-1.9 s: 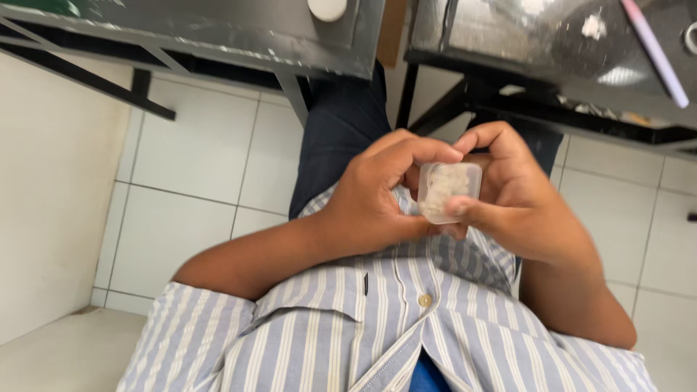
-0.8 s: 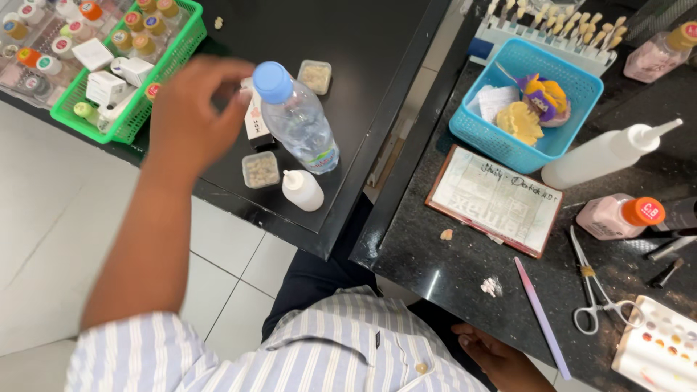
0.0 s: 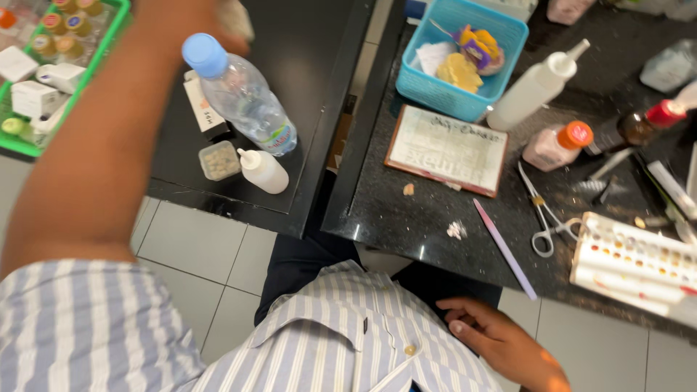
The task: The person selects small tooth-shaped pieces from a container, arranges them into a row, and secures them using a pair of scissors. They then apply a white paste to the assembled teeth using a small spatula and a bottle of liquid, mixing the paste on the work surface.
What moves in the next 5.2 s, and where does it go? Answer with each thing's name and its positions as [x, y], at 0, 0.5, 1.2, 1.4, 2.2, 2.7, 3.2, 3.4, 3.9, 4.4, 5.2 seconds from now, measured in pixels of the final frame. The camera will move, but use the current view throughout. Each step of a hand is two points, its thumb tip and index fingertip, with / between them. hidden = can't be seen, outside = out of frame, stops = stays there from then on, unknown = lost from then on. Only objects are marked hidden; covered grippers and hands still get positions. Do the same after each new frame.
small clear plastic box of teeth: [236, 22] [298, 134] [407, 332] [405, 347] [367, 384] outside outside outside outside outside outside
right hand: [454, 324]/[441, 306] [416, 356]/[404, 332] [449, 342]/[406, 292] [448, 360]/[412, 315] [405, 382]/[373, 318] outside outside outside outside outside outside

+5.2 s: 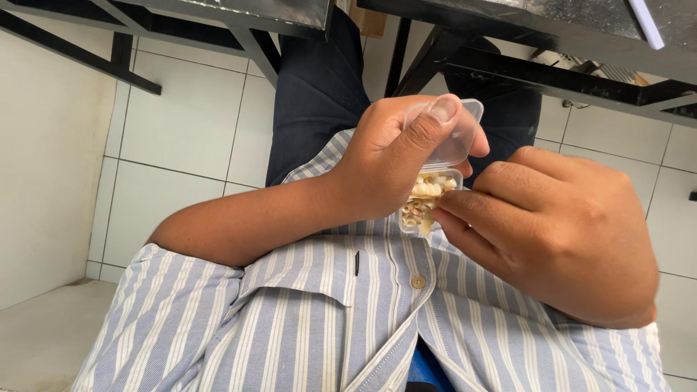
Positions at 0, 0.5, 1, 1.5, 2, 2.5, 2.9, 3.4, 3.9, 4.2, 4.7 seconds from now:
small ivory tooth piece: hidden [469, 195] [487, 188] [477, 195] [601, 86] outside outside hidden hidden hidden hidden
left hand: [445, 105]/[473, 155] [451, 97]/[478, 159] [455, 107]/[480, 166] [458, 109]/[485, 170] [460, 108]/[480, 165] [460, 105]/[482, 159] [455, 95]/[484, 155] [438, 84]/[478, 144] [451, 90]/[480, 151] [451, 85]/[482, 153] [455, 90]/[484, 159]
right hand: [439, 219]/[456, 205] [482, 192]/[491, 185] [483, 198]/[506, 186] [468, 205]/[490, 180] [596, 107]/[625, 80] outside outside [515, 231]/[507, 199] [441, 207]/[456, 183] [461, 196]/[470, 175] [482, 194]/[499, 168]

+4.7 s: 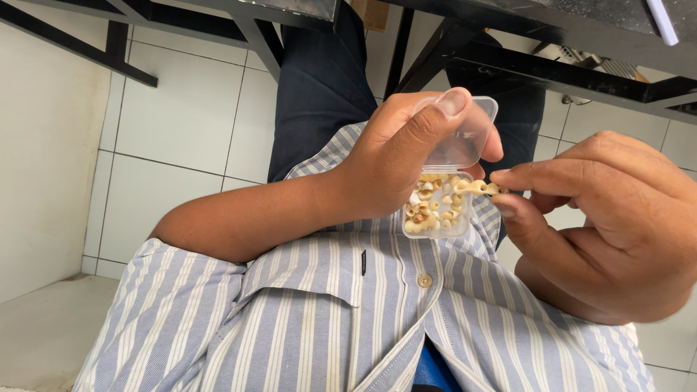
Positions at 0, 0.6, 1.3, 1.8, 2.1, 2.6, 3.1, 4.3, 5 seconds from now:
small clear plastic box of teeth: [437, 201] [434, 196] [433, 201] [432, 207] [432, 207] [432, 207] [424, 204] [431, 205] [423, 206]
ivory row of teeth: [477, 188] [435, 189] [435, 197] [434, 203] [433, 203] [434, 203] hidden [512, 189] hidden
short white tooth piece: hidden hidden hidden [491, 197] [477, 209] hidden hidden hidden hidden
left hand: [462, 89]/[488, 159] [453, 86]/[482, 152] [454, 99]/[480, 161] [452, 110]/[477, 171] [453, 105]/[476, 171] [454, 110]/[479, 166] [455, 112]/[473, 168] [449, 108]/[480, 162] [450, 107]/[477, 171]
right hand: [484, 195]/[504, 169] [445, 226]/[444, 204] [463, 227]/[475, 207] [500, 231]/[518, 207] [500, 236]/[501, 213] [470, 225]/[470, 197] [443, 215]/[453, 198] [524, 202]/[549, 181] [445, 224]/[449, 200]

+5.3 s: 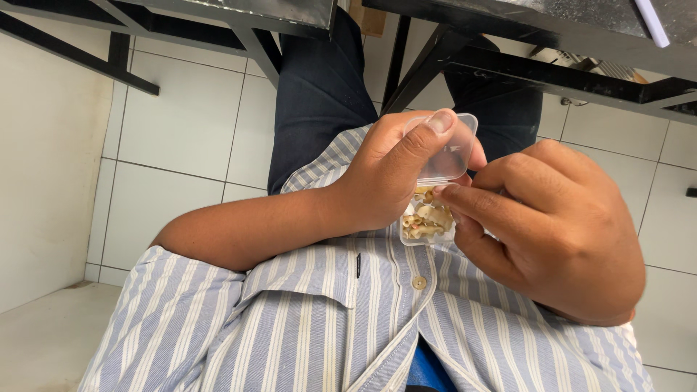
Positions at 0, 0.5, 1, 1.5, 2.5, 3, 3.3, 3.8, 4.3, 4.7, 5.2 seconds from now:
left hand: [445, 118]/[469, 177] [442, 114]/[472, 170] [442, 114]/[470, 170] [441, 114]/[470, 169] [445, 116]/[473, 166] [441, 114]/[471, 164] [440, 116]/[472, 164] [442, 114]/[472, 163] [437, 102]/[470, 157] [437, 98]/[472, 150] [437, 96]/[472, 152]
right hand: [459, 218]/[448, 194] [456, 221]/[441, 200] [457, 217]/[444, 194] [454, 219]/[442, 195] [431, 207]/[449, 195] [431, 204]/[448, 192] [432, 208]/[446, 195] [426, 208]/[436, 187] [425, 200]/[422, 184] [417, 197]/[427, 183] [420, 189]/[431, 179]

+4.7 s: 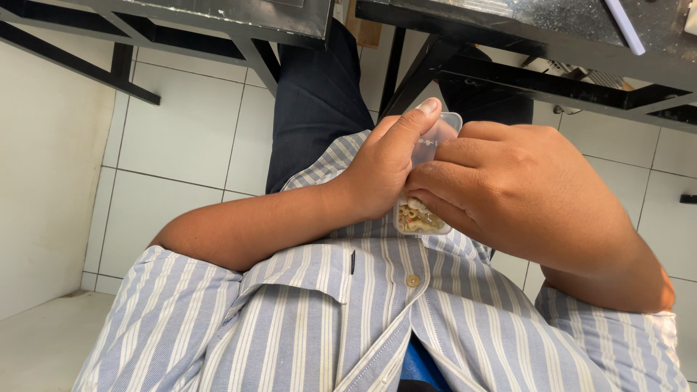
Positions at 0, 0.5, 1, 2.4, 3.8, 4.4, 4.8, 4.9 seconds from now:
small clear plastic box of teeth: [418, 212] [414, 211] [417, 205] [377, 139] outside outside outside outside
yellowish row of teeth: hidden hidden hidden [505, 108] [537, 140] [543, 121] [567, 94] [585, 76]
left hand: [429, 105]/[464, 155] [429, 103]/[464, 157] [428, 105]/[463, 154] [326, 36]/[383, 79] outside outside outside outside
right hand: [411, 200]/[420, 187] [414, 193]/[424, 182] [426, 198]/[435, 181] [517, 100]/[507, 91] [559, 150]/[552, 116] [559, 130]/[566, 109] [582, 102]/[595, 89] [603, 82]/[613, 71]

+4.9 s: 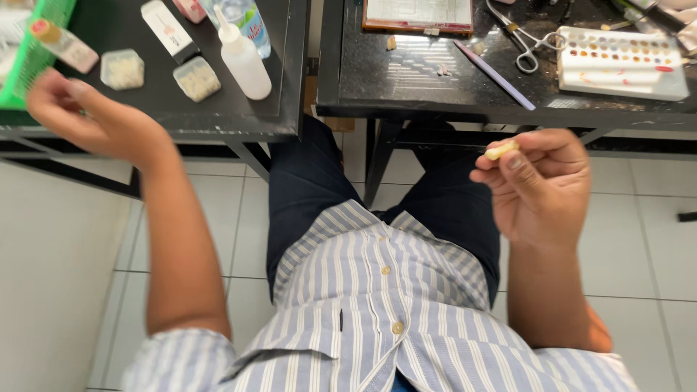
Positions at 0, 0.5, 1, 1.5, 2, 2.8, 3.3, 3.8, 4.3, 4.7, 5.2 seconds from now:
yellowish row of teeth: [501, 150] [479, 102] outside [409, 30] [409, 48] [408, 35] [423, 42] [417, 26] [411, 38] stops
metal scissor-like forceps: [519, 36] [519, 36] [519, 36] [526, 47] [582, 39] [446, 114] [455, 137] [449, 120] [439, 131] [446, 129] [450, 128]
left hand: [68, 50]/[49, 38] [471, 116]/[478, 82] [426, 7]/outside [409, 35]/[414, 20] [408, 52]/[411, 41] [399, 53]/[402, 36] [417, 56]/[423, 33] [416, 37]/[418, 16] [411, 49]/[413, 24] [413, 61]/[412, 31] [412, 52]/[412, 27]
right hand: [515, 152]/[518, 144] [477, 120]/[488, 110] [575, 45]/[590, 19] [544, 69]/[556, 45] [599, 69]/[616, 51] [447, 152]/[443, 129] [468, 168]/[443, 162] [471, 143]/[438, 150] [459, 150]/[431, 160] [477, 144]/[441, 166] [480, 141]/[440, 159]

